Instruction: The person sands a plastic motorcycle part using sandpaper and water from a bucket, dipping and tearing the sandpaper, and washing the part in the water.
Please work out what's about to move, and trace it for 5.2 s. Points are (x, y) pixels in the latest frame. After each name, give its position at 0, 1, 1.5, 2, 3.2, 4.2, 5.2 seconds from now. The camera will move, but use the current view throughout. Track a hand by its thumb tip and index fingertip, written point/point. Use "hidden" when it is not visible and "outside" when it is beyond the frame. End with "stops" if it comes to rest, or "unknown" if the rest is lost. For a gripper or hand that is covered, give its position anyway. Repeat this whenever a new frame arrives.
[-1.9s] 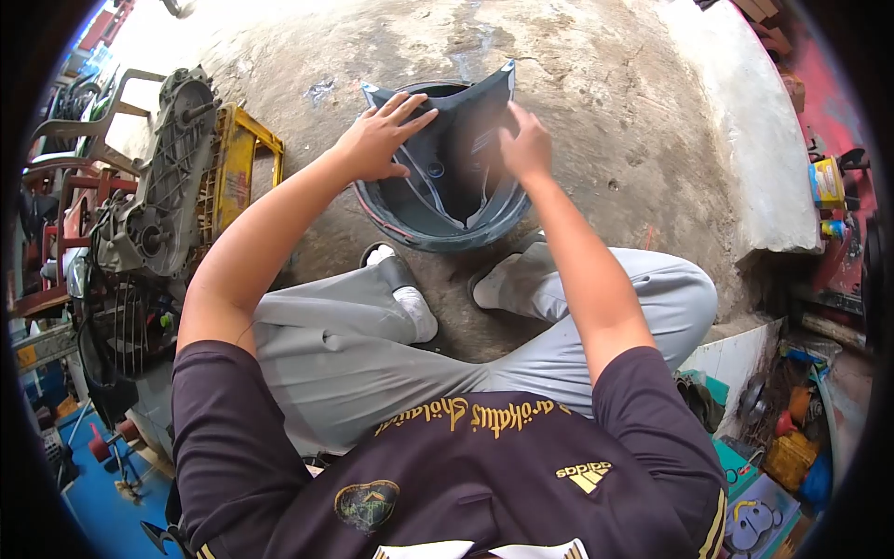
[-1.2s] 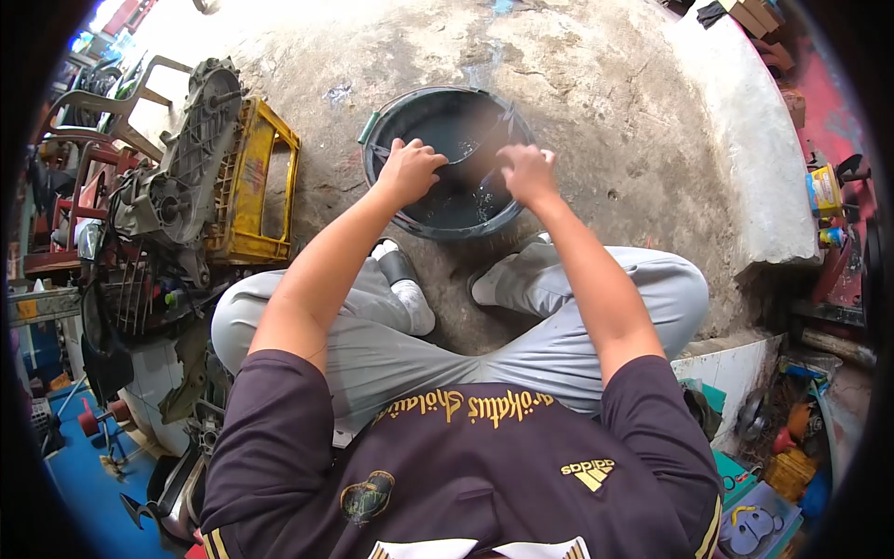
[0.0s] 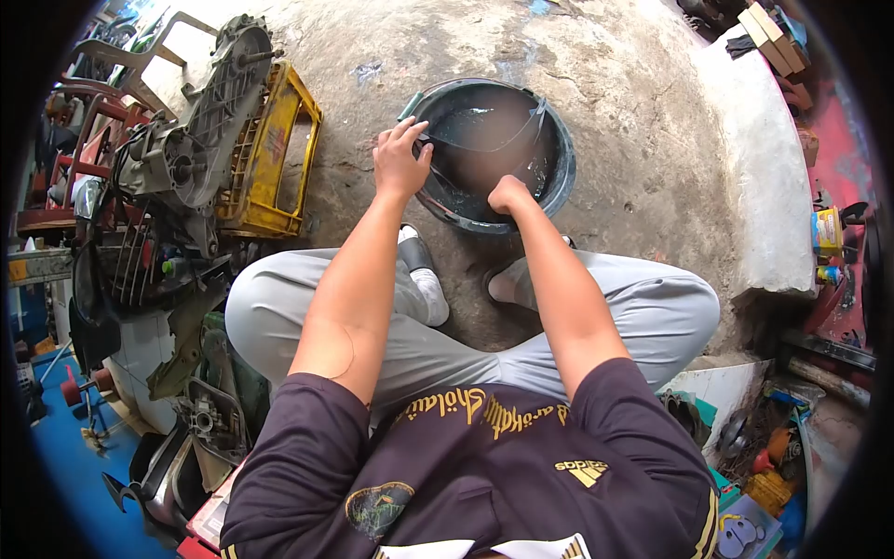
small piece of sandpaper: hidden hidden (468, 196) (495, 150) (550, 115) (475, 208) hidden
left hand: (428, 148)/(424, 123) (424, 142)/(410, 115) (425, 138)/(410, 111) (447, 152)/(454, 140) (448, 151)/(450, 133) stops
right hand: (496, 195)/(496, 195) (511, 197)/(507, 193) (476, 181)/(468, 181) (503, 145)/(494, 144) (555, 114)/(543, 108) (481, 206)/(478, 207) (529, 181)/(522, 180)

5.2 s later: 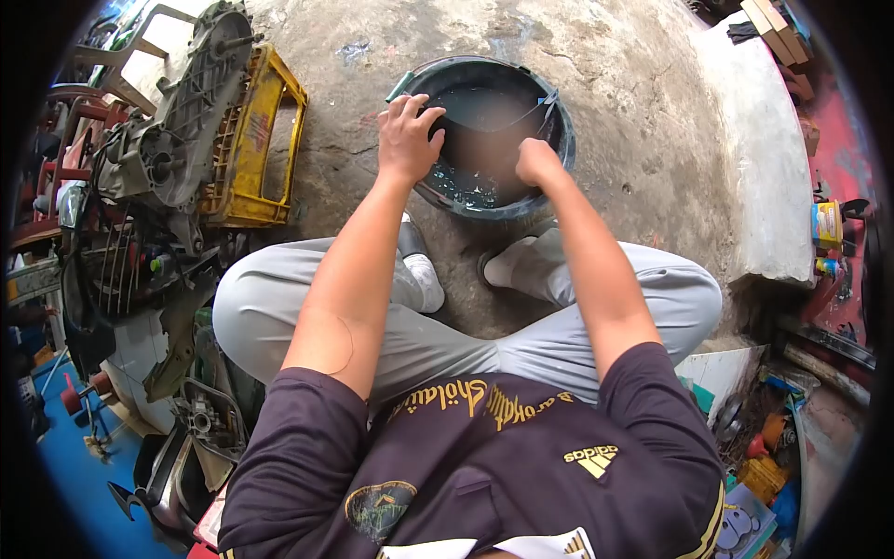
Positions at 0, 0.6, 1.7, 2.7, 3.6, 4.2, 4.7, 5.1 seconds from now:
black plastic motorcycle fairing: (486, 143) (480, 135) (475, 139) (467, 138) (478, 140) (479, 142) (470, 127) (474, 141)
small piece of sandpaper: hidden (453, 161) hidden (429, 78) (519, 135) (514, 188) (449, 140) (447, 89)
left hand: (441, 132)/(441, 110) (419, 118)/(390, 93) (413, 121)/(400, 97) (416, 122)/(411, 100) (422, 125)/(418, 95) (421, 123)/(414, 98) (420, 124)/(413, 104) (420, 124)/(413, 108)
right hand: (526, 163)/(519, 161) (463, 168)/(456, 166) (505, 192)/(504, 189) (433, 69)/(426, 78) (526, 126)/(516, 133) (526, 179)/(524, 178) (463, 131)/(454, 136) (456, 89)/(454, 93)

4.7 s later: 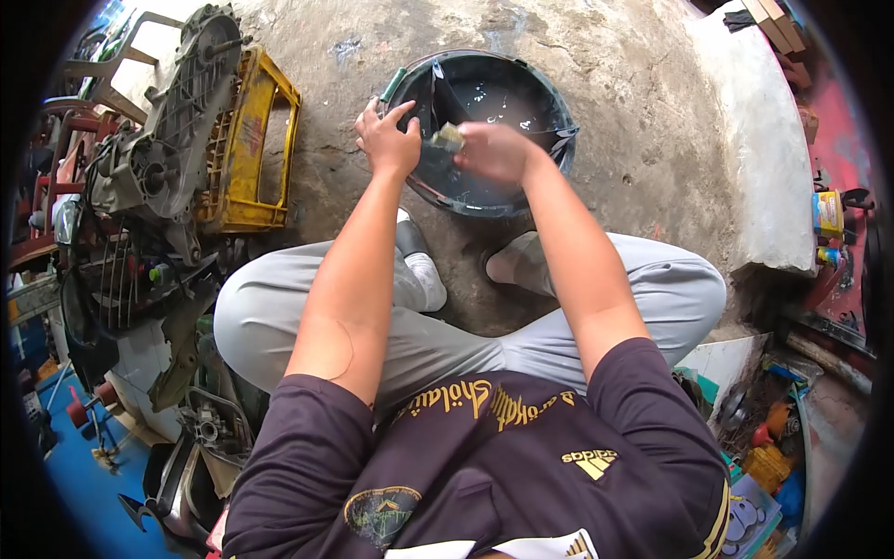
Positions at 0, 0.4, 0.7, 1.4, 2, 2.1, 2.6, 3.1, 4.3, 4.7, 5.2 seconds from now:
black plastic motorcycle fairing: (468, 123) (473, 137) (477, 135) (483, 146) (500, 143) stops
small piece of sandpaper: (447, 137) (444, 85) (483, 191) (459, 120) (502, 110) (524, 103) (616, 50) (602, 46) (552, 66) (557, 64) (564, 78)
left hand: (416, 121)/(408, 101) (416, 122)/(409, 105) (419, 124)/(411, 105) (421, 126)/(409, 107) (480, 103)/(468, 112) (510, 92)/(500, 108) (605, 40)/(583, 57) (570, 52)/(573, 61) (541, 64)/(525, 80) (527, 58)/(501, 68) (539, 64)/(530, 69)
right hand: (461, 128)/(452, 133) (452, 85)/(451, 89) (500, 186)/(496, 183) (472, 108)/(466, 118) (528, 108)/(527, 112) (542, 99)/(539, 103) (648, 51)/(622, 50) (637, 44)/(617, 46) (571, 95)/(568, 84) (577, 80)/(555, 69) (572, 88)/(552, 76)

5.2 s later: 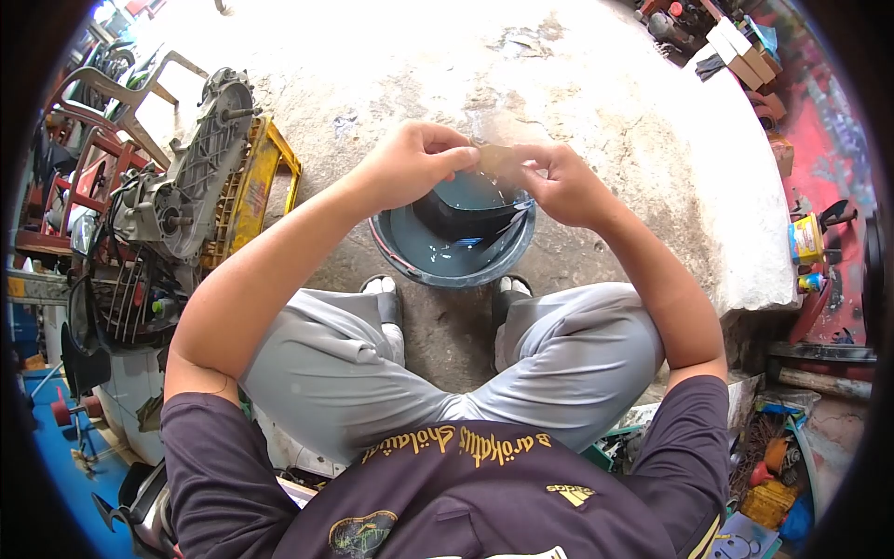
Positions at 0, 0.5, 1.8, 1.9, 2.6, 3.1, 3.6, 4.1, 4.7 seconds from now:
small piece of sandpaper: (497, 164) (494, 150) (497, 167) (498, 165) (492, 154) (494, 131) (497, 139) (504, 143) (499, 147)
left hand: (472, 155)/(470, 158) (467, 161)/(465, 159) (473, 160)/(472, 149) (473, 156)/(475, 149) (471, 148)/(469, 135) (467, 129)/(478, 117) (474, 137)/(475, 129) (473, 138)/(481, 110) (479, 146)/(484, 136)
right hand: (505, 172)/(490, 162) (514, 160)/(497, 157) (511, 155)/(502, 145) (513, 152)/(504, 140) (507, 158)/(502, 149) (519, 135)/(512, 121) (522, 152)/(512, 137) (521, 151)/(513, 137) (512, 158)/(504, 147)

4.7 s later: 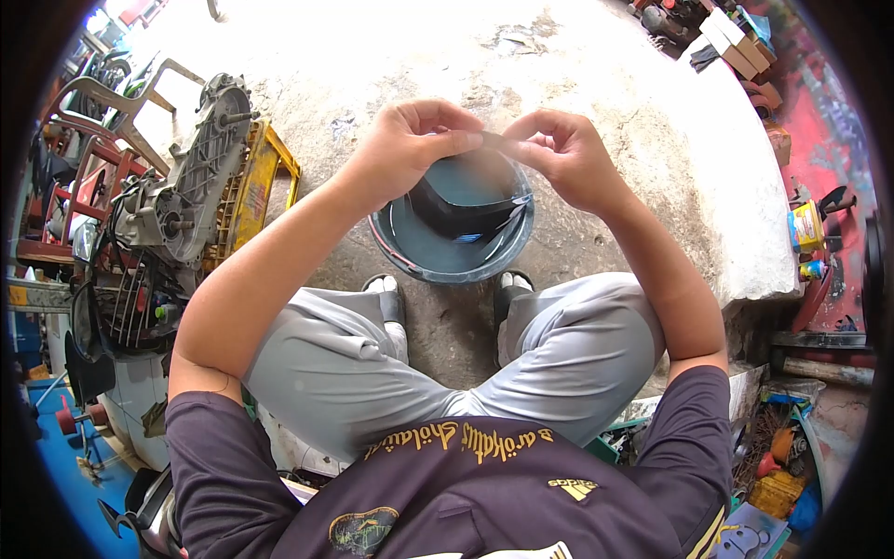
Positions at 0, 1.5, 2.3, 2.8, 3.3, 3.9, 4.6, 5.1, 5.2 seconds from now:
left hand: (473, 140)/(478, 130) (478, 138)/(475, 110) (472, 143)/(471, 109) (473, 141)/(460, 90) (474, 146)/(468, 91) (466, 130)/(471, 124) (478, 139)/(479, 125) (483, 138)/(478, 104) (482, 146)/(478, 107)

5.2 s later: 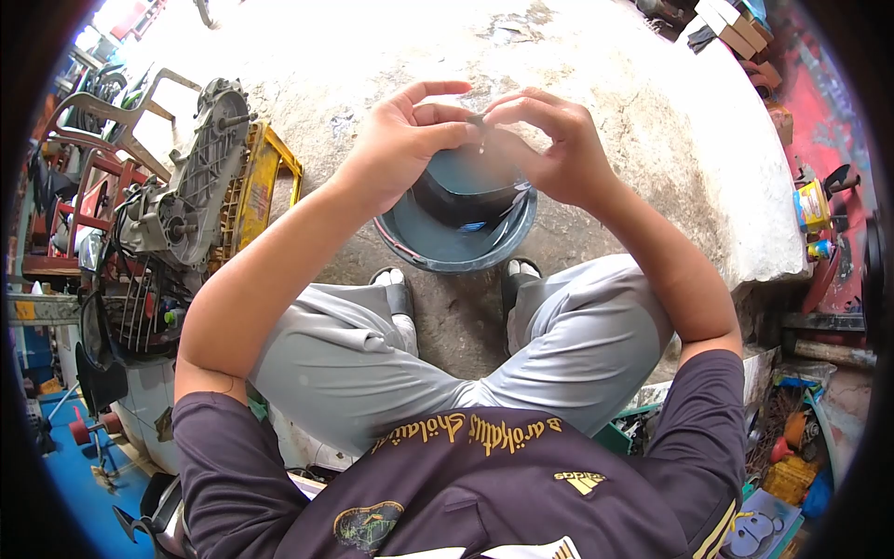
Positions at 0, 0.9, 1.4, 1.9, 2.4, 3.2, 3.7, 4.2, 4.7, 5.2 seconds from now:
black plastic motorcycle fairing: (467, 205) (467, 205) (471, 198) (450, 174) (448, 133) (499, 175) (484, 182) (465, 200) (488, 161) (450, 196)
small piece of sandpaper: (478, 126) (483, 109) (511, 108) (502, 128) (554, 105) (564, 94) (527, 114) (539, 114) (545, 119) (562, 100)
left hand: (475, 129)/(470, 93) (477, 124)/(464, 91) (426, 179)/(439, 153) (428, 172)/(431, 159) (425, 120)/(450, 114) (487, 158)/(488, 156) (448, 156)/(429, 135) (445, 172)/(455, 183) (468, 125)/(441, 124) (429, 148)/(400, 139)
right hand: (497, 135)/(491, 121) (491, 113)/(486, 109) (512, 112)/(507, 105) (508, 133)/(501, 127) (552, 106)/(549, 101) (570, 94)/(561, 91) (531, 113)/(525, 112) (543, 115)/(539, 116) (545, 117)/(537, 116) (565, 101)/(556, 98)

